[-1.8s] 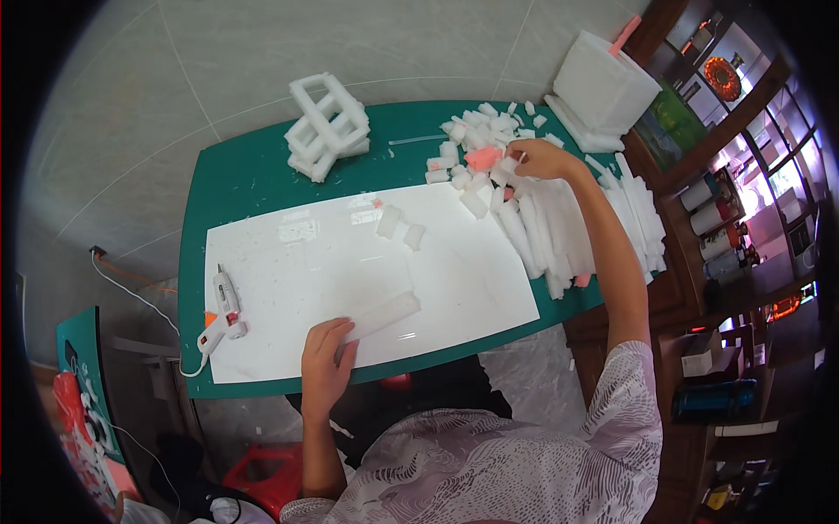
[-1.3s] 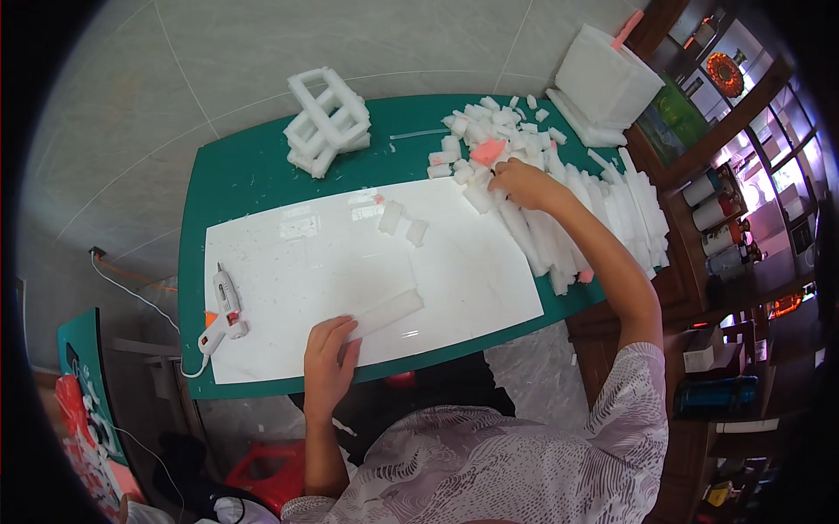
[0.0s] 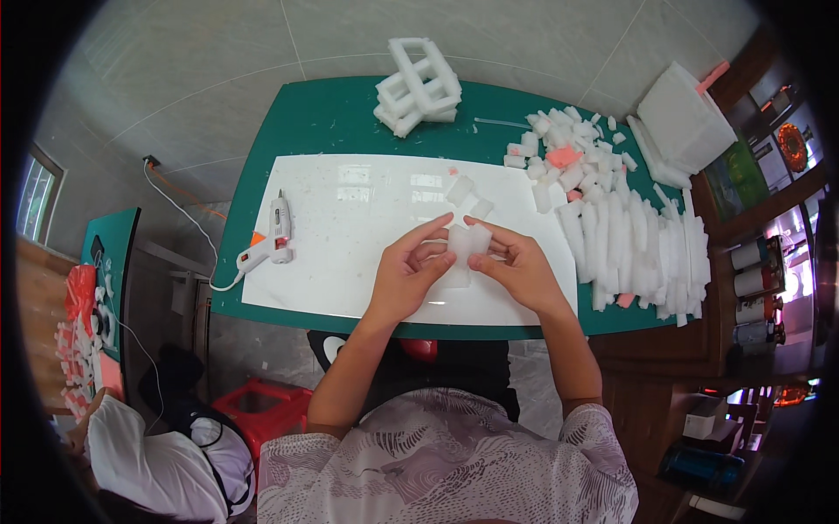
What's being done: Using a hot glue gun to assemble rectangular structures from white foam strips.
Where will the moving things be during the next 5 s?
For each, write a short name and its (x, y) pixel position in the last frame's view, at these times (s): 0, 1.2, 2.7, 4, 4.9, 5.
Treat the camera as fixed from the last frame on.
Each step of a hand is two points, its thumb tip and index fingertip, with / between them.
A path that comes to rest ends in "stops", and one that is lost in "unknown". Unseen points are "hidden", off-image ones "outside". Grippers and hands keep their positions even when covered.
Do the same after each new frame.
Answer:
long white foam strip: hidden hidden hidden (425, 242) (413, 227) (413, 227)
short white foam block: (478, 244) (470, 248) (465, 266) (502, 249) stops
short white foam block: (458, 244) (458, 246) (453, 264) (418, 192) stops
left hand: (452, 257)/(450, 215) (462, 254)/(461, 223) (460, 274)/(453, 241) (420, 261)/(426, 237) (411, 286)/(419, 263) (410, 286)/(416, 263)
right hand: (468, 260)/(462, 223) (467, 258)/(460, 242) (469, 269)/(456, 248) (508, 255)/(506, 234) (512, 252)/(506, 243) (510, 251)/(504, 243)

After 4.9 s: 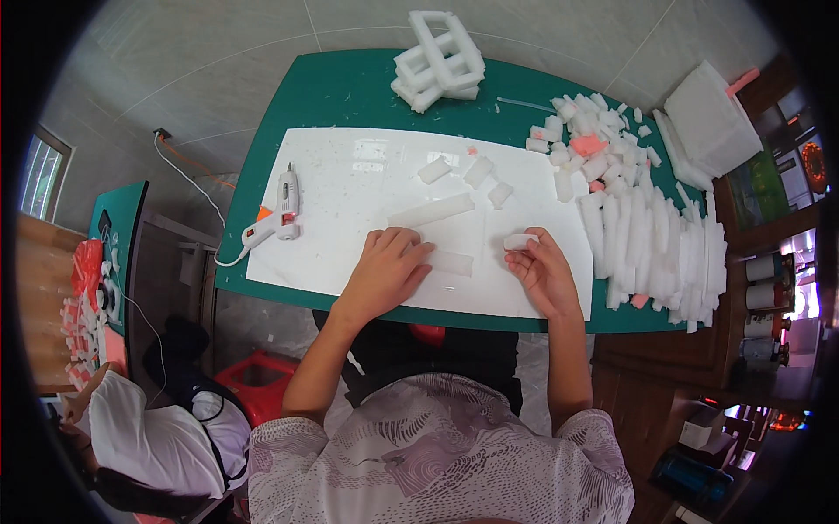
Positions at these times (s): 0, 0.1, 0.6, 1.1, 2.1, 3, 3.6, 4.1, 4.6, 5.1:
white hot glue gun: (285, 210) (285, 210) (285, 210) (287, 210) (378, 269) (385, 273) stops
short white foam block: (519, 241) (518, 240) (517, 239) (490, 222) (432, 223) (434, 227) stops
left hand: (421, 268)/(430, 245) (419, 269)/(427, 245) (403, 267)/(405, 241) (265, 237)/(267, 206) (359, 285)/(353, 259) (362, 288)/(361, 259) (364, 288)/(362, 260) unknown
right hand: (528, 240)/(522, 230) (526, 240)/(520, 230) (526, 238)/(521, 228) (499, 219)/(493, 208) (431, 238)/(437, 215) (434, 240)/(436, 220) stops

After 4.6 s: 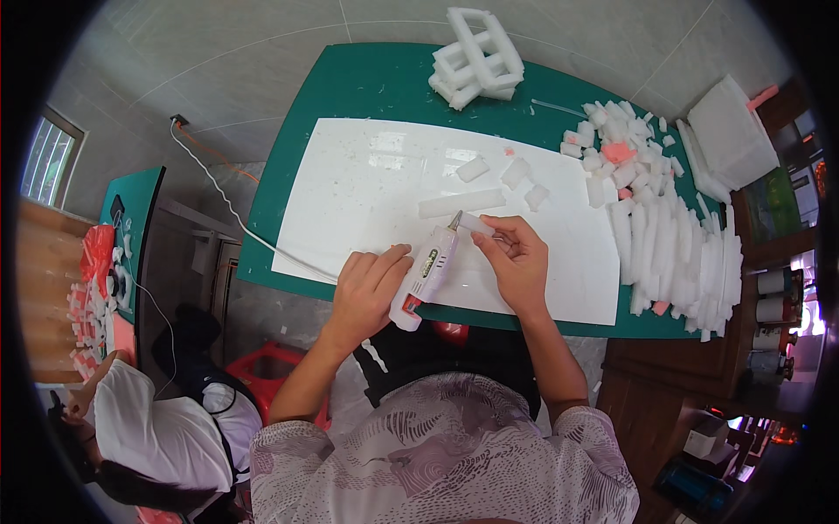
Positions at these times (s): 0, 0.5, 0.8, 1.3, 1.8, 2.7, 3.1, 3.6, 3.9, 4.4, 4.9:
white hot glue gun: (426, 270) (424, 268) (424, 268) (426, 267) (427, 266) (409, 272) (376, 253) stops
short white foam block: (477, 224) (478, 224) (477, 223) (483, 224) (481, 223) (531, 201) (511, 191) (513, 189) (509, 189) stops
left hand: (404, 286)/(404, 257) (402, 285)/(403, 255) (404, 285)/(403, 255) (406, 285)/(404, 254) (406, 283)/(406, 253) (395, 292)/(392, 260) (363, 273)/(360, 243) unknown
right hand: (475, 236)/(477, 219) (477, 237)/(479, 221) (475, 238)/(480, 220) (479, 237)/(483, 217) (478, 238)/(482, 219) (537, 202)/(530, 190) (513, 186)/(511, 185) (507, 187)/(508, 186) (502, 191)/(508, 186) (499, 197)/(506, 189) (506, 198)/(507, 184)

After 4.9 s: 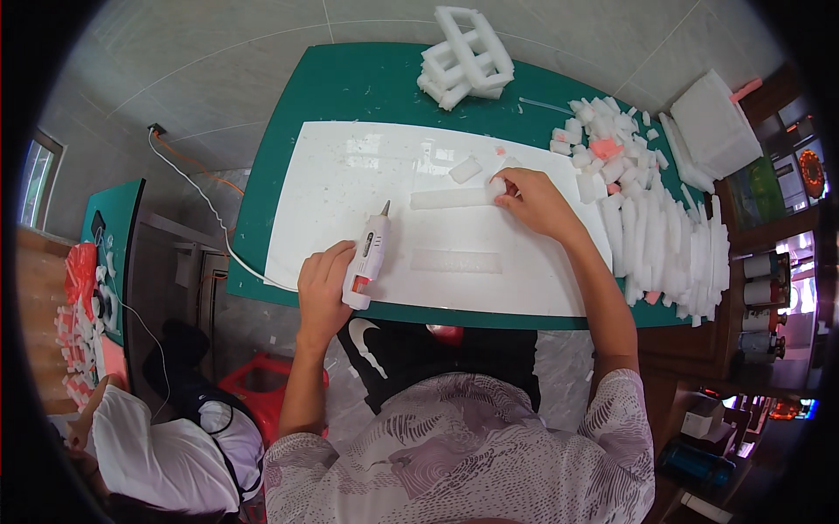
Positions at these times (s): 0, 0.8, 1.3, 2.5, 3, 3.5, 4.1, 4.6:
white hot glue gun: (368, 257) (366, 259) (364, 257) (400, 258) stops
short white foam block: (465, 170) (465, 170) (462, 168) (452, 204) stops
left hand: (356, 277)/(352, 248) (356, 278)/(350, 250) (354, 276)/(348, 248) (386, 278)/(379, 247) stops
right hand: (498, 197)/(498, 183) (504, 195)/(498, 154) (468, 173)/(458, 159) (454, 211)/(437, 167) (456, 207)/(443, 163) stops

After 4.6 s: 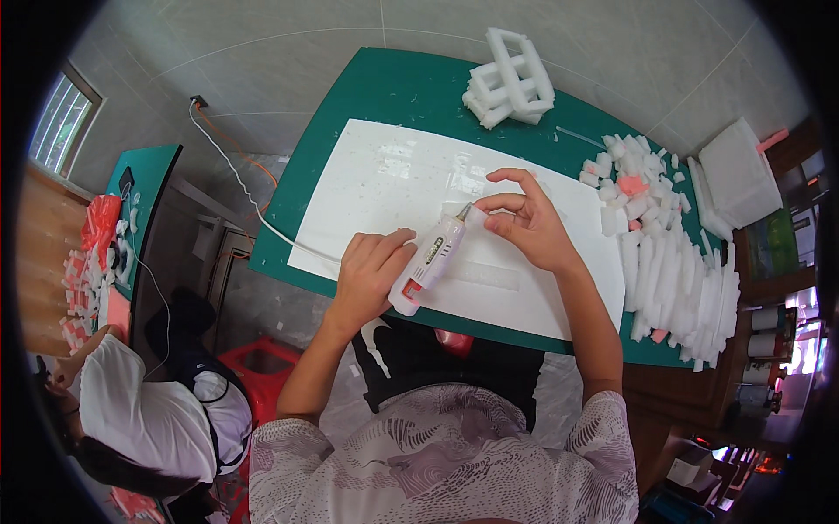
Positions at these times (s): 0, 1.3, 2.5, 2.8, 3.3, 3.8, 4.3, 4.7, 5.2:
white hot glue gun: (431, 258) (431, 256) (350, 207) stops
short white foam block: (485, 216) (483, 215) (511, 194) (522, 178) (471, 196) (456, 199) (451, 197) (443, 199) (443, 198)
left hand: (408, 272)/(408, 246) (408, 270)/(409, 244) (323, 231)/(332, 199) (373, 232)/(378, 200) (433, 227)/(435, 195) (442, 214)/(455, 175) (446, 209)/(456, 178) (441, 211)/(449, 186) (441, 212)/(447, 186)
right hand: (482, 224)/(484, 178) (479, 223)/(485, 178) (521, 188)/(515, 182) (524, 187)/(522, 167) (466, 205)/(470, 190) (458, 205)/(463, 190) (468, 197)/(461, 175) (475, 203)/(462, 185) (478, 206)/(466, 189)

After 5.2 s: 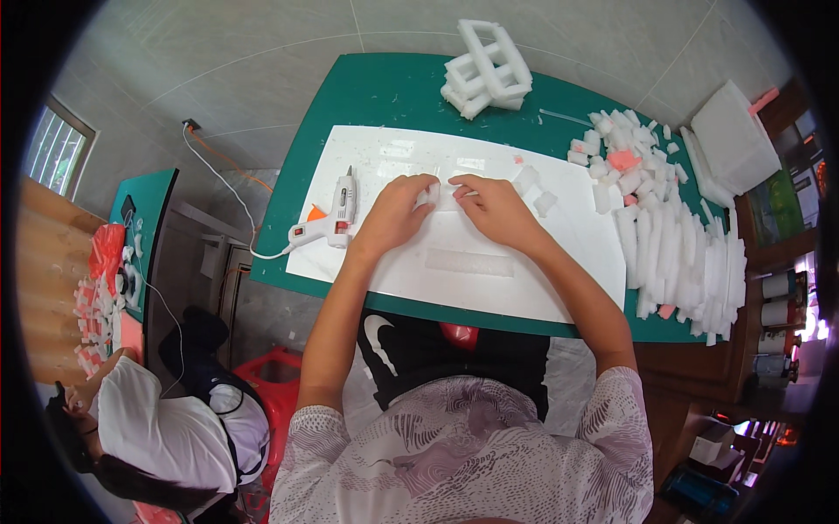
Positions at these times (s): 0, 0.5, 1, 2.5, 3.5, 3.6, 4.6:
long white foam strip: (469, 262) (469, 262) (469, 262) (469, 262) (464, 284) (465, 283) (510, 279)
short white foam block: (430, 193) (433, 192) (431, 193) (428, 211) (428, 211) (428, 211) (424, 192)
left hand: (430, 206)/(434, 180) (427, 204)/(431, 183) (426, 206)/(430, 184) (402, 241)/(404, 210) (431, 277)/(422, 253) (434, 276)/(425, 251) (314, 243)/(319, 212)
right hand: (465, 196)/(453, 181) (530, 200)/(529, 171) (506, 205)/(503, 171) (526, 246)/(530, 219) (515, 302)/(504, 286) (512, 303)/(501, 285) (502, 217)/(503, 191)

